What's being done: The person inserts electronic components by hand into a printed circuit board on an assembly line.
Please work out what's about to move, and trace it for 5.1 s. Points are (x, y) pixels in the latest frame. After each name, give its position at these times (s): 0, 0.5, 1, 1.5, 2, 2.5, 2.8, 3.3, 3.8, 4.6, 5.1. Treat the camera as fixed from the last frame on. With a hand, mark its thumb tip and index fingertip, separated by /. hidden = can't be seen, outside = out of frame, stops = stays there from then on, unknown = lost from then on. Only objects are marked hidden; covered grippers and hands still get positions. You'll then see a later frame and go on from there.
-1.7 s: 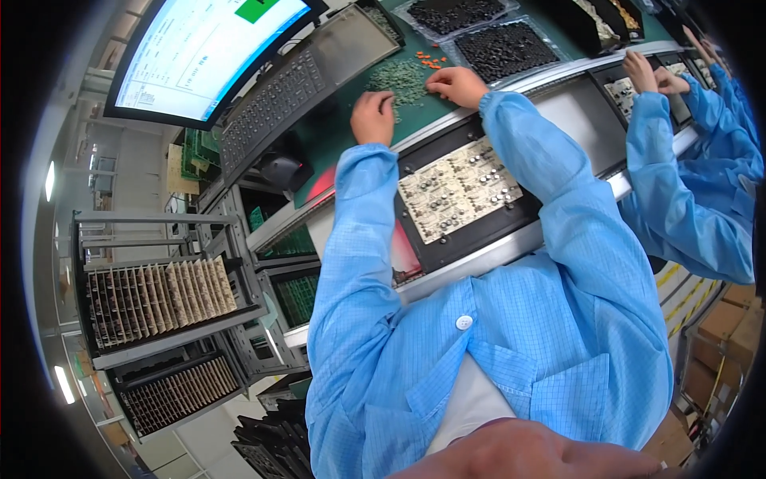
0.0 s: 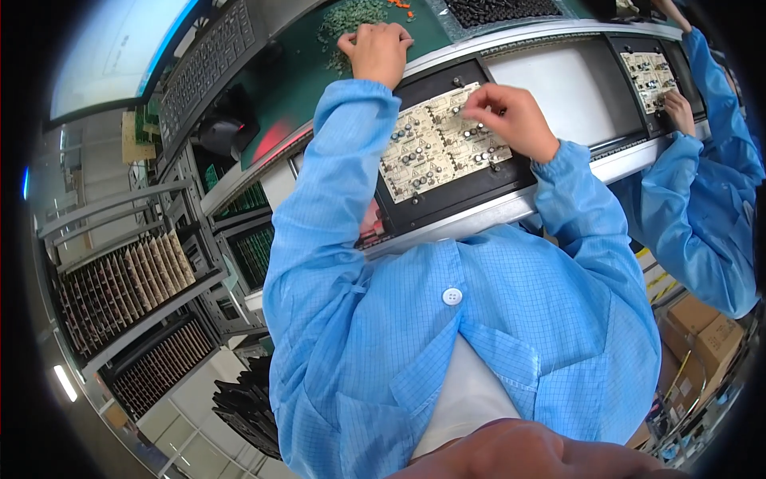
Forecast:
small green electronic component: (461, 113) (458, 141) (455, 143) hidden hidden hidden hidden hidden hidden hidden hidden
small green electronic component: hidden hidden (410, 70) (375, 141) (386, 142) (393, 145) hidden hidden hidden hidden hidden
small green electronic component: hidden hidden hidden hidden hidden (438, 80) (436, 81) (469, 162) (471, 164) hidden hidden
small green electronic component: hidden hidden hidden hidden hidden hidden hidden hidden (387, 158) (408, 162) hidden
left hand: (407, 42)/(405, 42) (413, 53)/(411, 47) (406, 75)/(396, 73) (374, 145)/(373, 141) (377, 147)/(380, 146) (382, 146)/(387, 145) (374, 109)/(376, 103) (365, 73)/(366, 66) (382, 161)/(382, 158) (400, 166)/(403, 164) (380, 177)/(381, 173)
right hand: (468, 115)/(469, 110) (465, 142)/(467, 135) (462, 144)/(462, 136) (415, 42)/(417, 36) (430, 48)/(438, 43) (451, 84)/(441, 76) (449, 88)/(438, 80) (476, 162)/(478, 156) (480, 165)/(478, 157) (392, 74)/(396, 64) (384, 77)/(390, 70)

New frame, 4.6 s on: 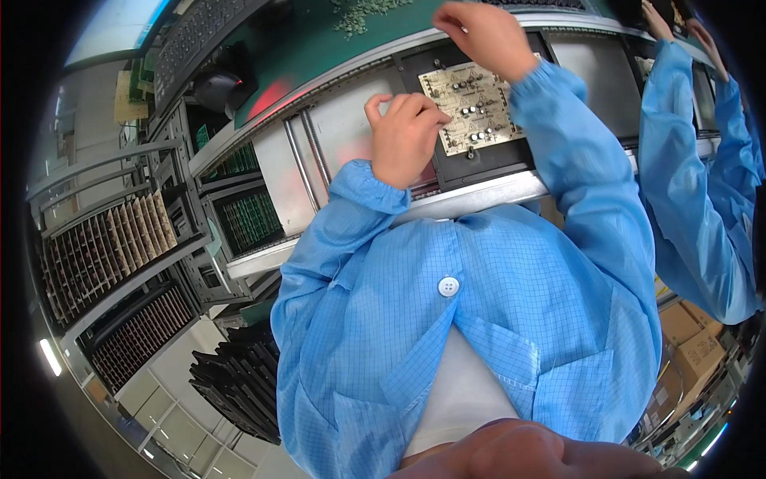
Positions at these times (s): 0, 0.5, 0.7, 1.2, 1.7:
small green electronic component: hidden (430, 28) (468, 121) (473, 140) (474, 141)
left hand: (438, 125)/(444, 122) (415, 134)/(417, 130) (417, 133)/(418, 127) (420, 135)/(421, 131) (419, 136)/(422, 134)
right hand: (443, 28)/(448, 20) (435, 29)/(439, 24) (475, 121)/(474, 115) (481, 143)/(480, 139) (483, 141)/(484, 138)

